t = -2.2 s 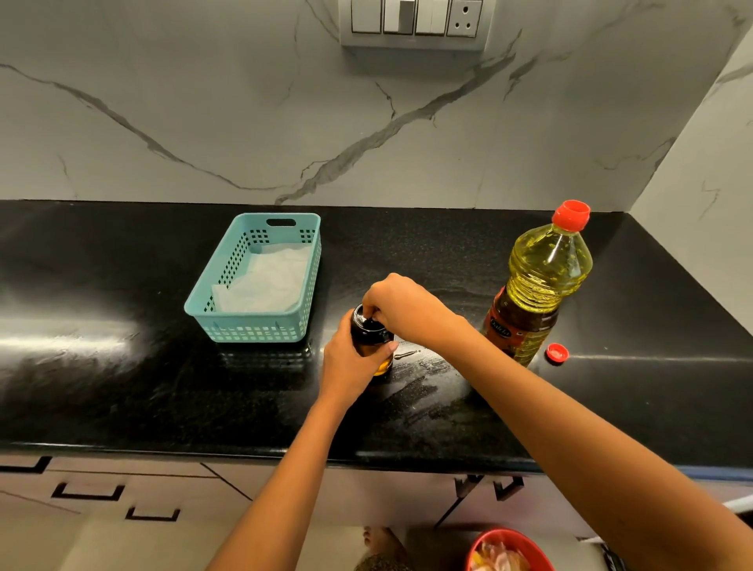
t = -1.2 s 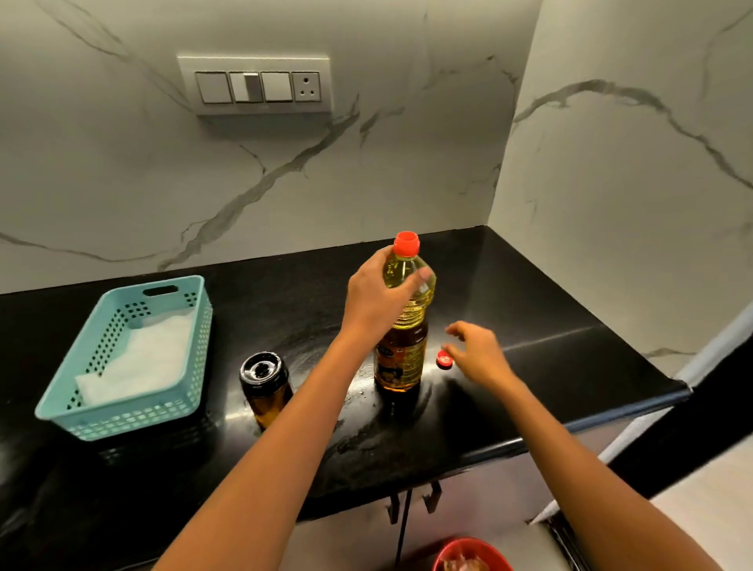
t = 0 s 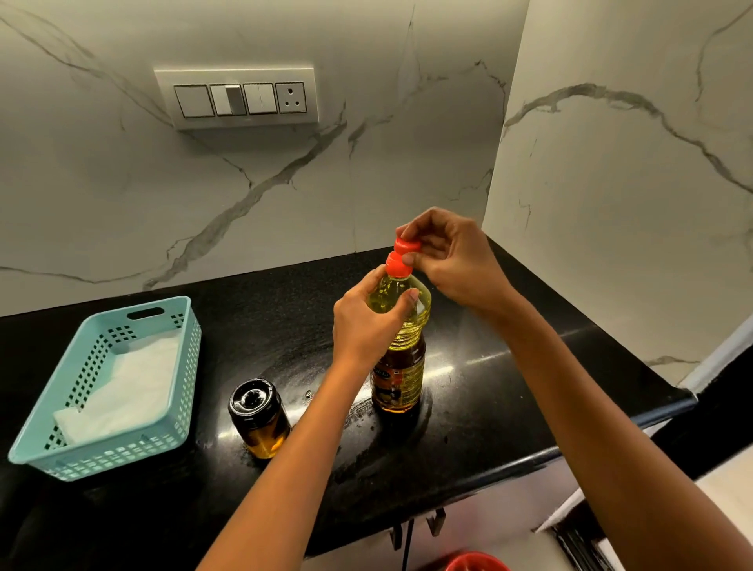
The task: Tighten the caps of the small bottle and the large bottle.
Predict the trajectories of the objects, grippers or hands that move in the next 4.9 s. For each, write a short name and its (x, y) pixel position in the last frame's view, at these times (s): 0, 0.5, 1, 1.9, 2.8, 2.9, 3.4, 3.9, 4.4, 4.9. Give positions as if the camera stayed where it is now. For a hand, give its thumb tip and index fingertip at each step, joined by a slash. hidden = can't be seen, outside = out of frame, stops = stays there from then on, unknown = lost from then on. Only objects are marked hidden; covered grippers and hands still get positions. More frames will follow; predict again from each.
large oil bottle: (399, 338) (398, 338) (397, 337) (397, 338) (389, 317) (381, 292) (335, 246) (322, 232) stops
red bottle cap: (407, 245) (398, 254) (399, 255) (399, 260) (393, 251) (385, 221) (327, 184) (315, 180) stops
left hand: (419, 291)/(399, 258) (418, 293)/(399, 262) (420, 293)/(394, 259) (415, 297)/(397, 263) (413, 313)/(379, 253) (406, 291)/(368, 232) (348, 232)/(316, 195) (332, 220)/(307, 187) (328, 229)/(305, 190) (320, 266)/(305, 239)
right hand: (400, 261)/(399, 235) (386, 266)/(391, 240) (382, 259)/(403, 235) (378, 262)/(400, 249) (361, 358)/(400, 313) (354, 339)/(393, 294) (318, 283)/(348, 249) (308, 266)/(336, 237) (314, 268)/(344, 232) (337, 280)/(361, 246)

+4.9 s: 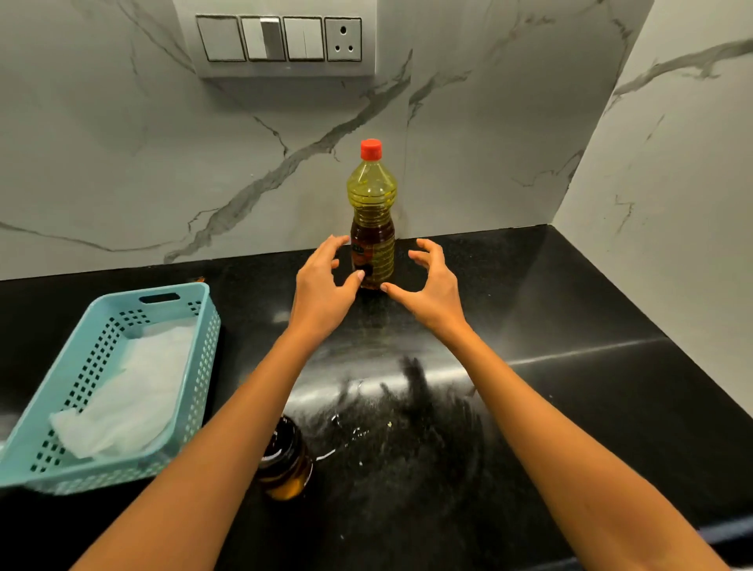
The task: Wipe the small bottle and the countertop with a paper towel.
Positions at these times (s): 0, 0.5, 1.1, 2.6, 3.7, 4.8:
white paper towel piece: hidden hidden hidden (79, 387) (321, 441) (289, 467)
left hand: (363, 270)/(347, 233) (264, 433)/(254, 384) (42, 475)/(30, 425) (63, 424)/(33, 368) (269, 435)/(274, 399) (277, 446)/(278, 414)
right hand: (381, 286)/(415, 243) (344, 404)/(370, 358) (98, 426)/(124, 393) (78, 350)/(104, 329) (343, 450)/(344, 421) (293, 483)/(302, 440)

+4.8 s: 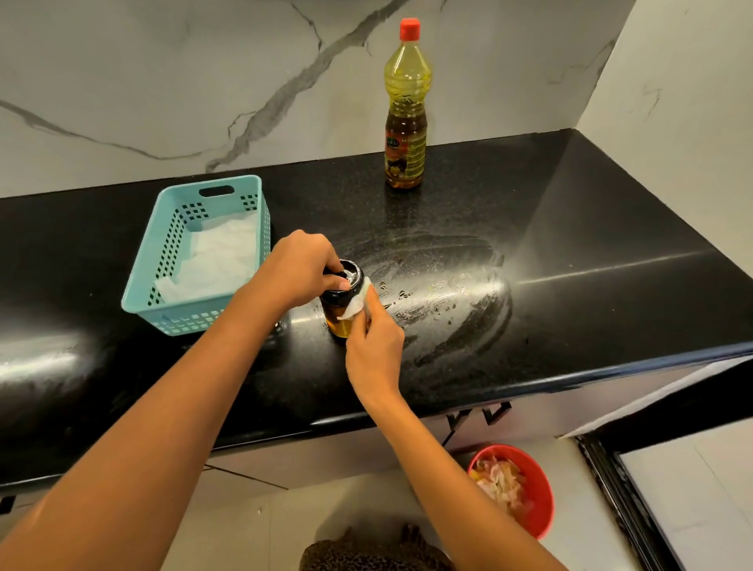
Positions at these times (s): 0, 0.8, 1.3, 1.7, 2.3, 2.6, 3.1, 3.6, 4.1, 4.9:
white paper towel piece: (355, 303) (370, 318) (368, 326) (366, 333) (365, 304) (353, 327) (354, 328) (350, 324) (336, 333) (368, 305)
right hand: (361, 311)/(363, 285) (367, 322)/(368, 303) (380, 307)/(371, 284) (376, 314)/(376, 297) (362, 309)/(367, 290) (355, 335)/(354, 331) (356, 330)/(355, 323) (351, 328)/(353, 327) (347, 338)/(343, 334) (367, 322)/(368, 321)

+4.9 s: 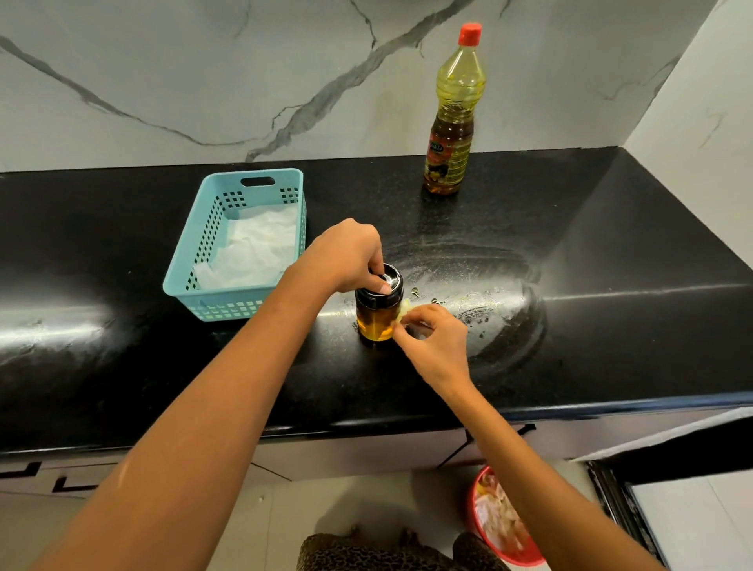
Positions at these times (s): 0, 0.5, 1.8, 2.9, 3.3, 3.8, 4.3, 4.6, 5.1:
small oil bottle with black lid: (379, 304) (379, 303) (387, 293) (387, 277) (390, 283) (382, 278) (368, 285) stops
white paper towel piece: (402, 311) (406, 298) (401, 292) hidden hidden (358, 301) (358, 296) (357, 295) (360, 306)
left hand: (390, 287)/(383, 271) (390, 285)/(383, 268) (375, 306)/(378, 279) (385, 282)/(381, 284) (382, 295)/(381, 283) (373, 289)/(386, 293) (385, 299)/(393, 288) stops
right hand: (399, 327)/(400, 326) (410, 302)/(404, 295) (408, 297)/(392, 277) (401, 299)/(368, 284) (403, 300)/(364, 291) (377, 291)/(351, 298) (369, 289)/(348, 301) (358, 295)/(345, 306) (373, 298)/(353, 309)

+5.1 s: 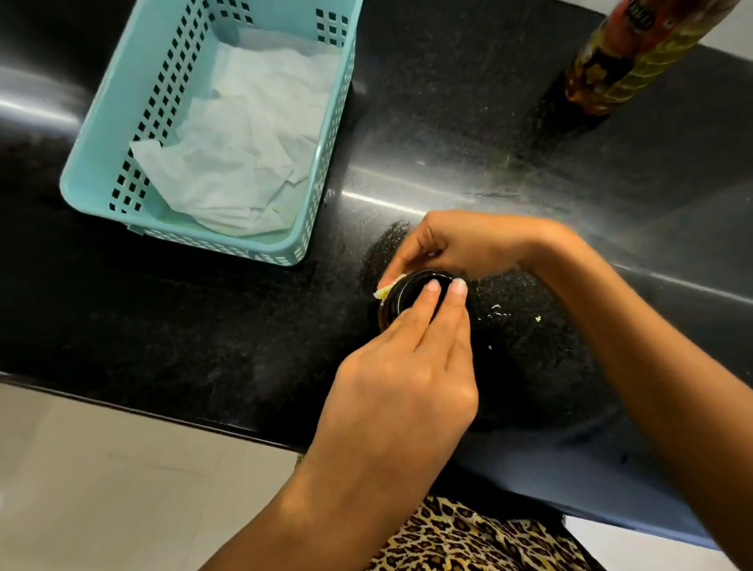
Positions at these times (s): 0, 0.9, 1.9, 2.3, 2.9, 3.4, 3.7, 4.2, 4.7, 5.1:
small oil bottle with black lid: (414, 300) (441, 329) (415, 344) (413, 335) (415, 332) (419, 322) (420, 313) (701, 106) hidden hidden
white paper towel piece: (388, 288) (440, 340) (401, 358) (371, 326) (377, 336) (448, 370) (460, 388) (587, 343) hidden hidden
left hand: (435, 349)/(459, 313) (432, 313)/(455, 294) (460, 345)/(470, 303) (461, 342)/(469, 297) (459, 335)/(473, 295) (435, 390)/(433, 252) (453, 356)/(437, 283) outside unknown
right hand: (412, 281)/(377, 289) (450, 330)/(441, 296) (395, 365)/(404, 345) (384, 356)/(378, 340) (393, 358)/(389, 335) (445, 370)/(451, 368) (457, 389)/(475, 385) (610, 352)/(641, 330) unknown

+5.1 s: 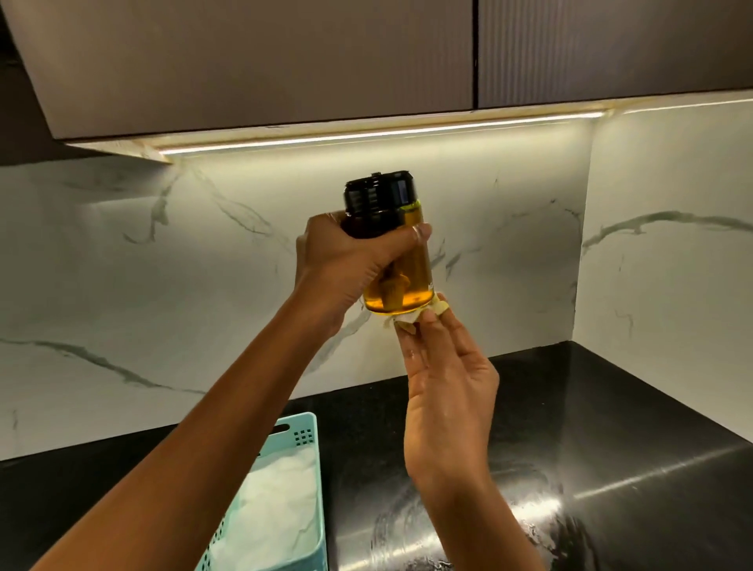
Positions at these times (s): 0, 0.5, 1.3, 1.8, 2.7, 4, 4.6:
small oil bottle with black lid: (389, 244) (398, 245) (377, 261) (374, 280) (370, 291) (391, 296) (379, 335)
white paper towel piece: (420, 312) (371, 319) (386, 332) (400, 345) (394, 348) (389, 371) (412, 395)
left hand: (421, 222)/(391, 213) (429, 224)/(401, 215) (407, 243)/(376, 227) (405, 261)/(375, 247) (403, 272)/(372, 259) (420, 281)/(387, 261) (409, 333)/(381, 313)
right hand: (424, 313)/(424, 292) (385, 316)/(384, 301) (387, 320)/(389, 306) (397, 324)/(394, 304) (391, 383)/(389, 349) (396, 362)/(398, 343) (421, 396)/(414, 377)

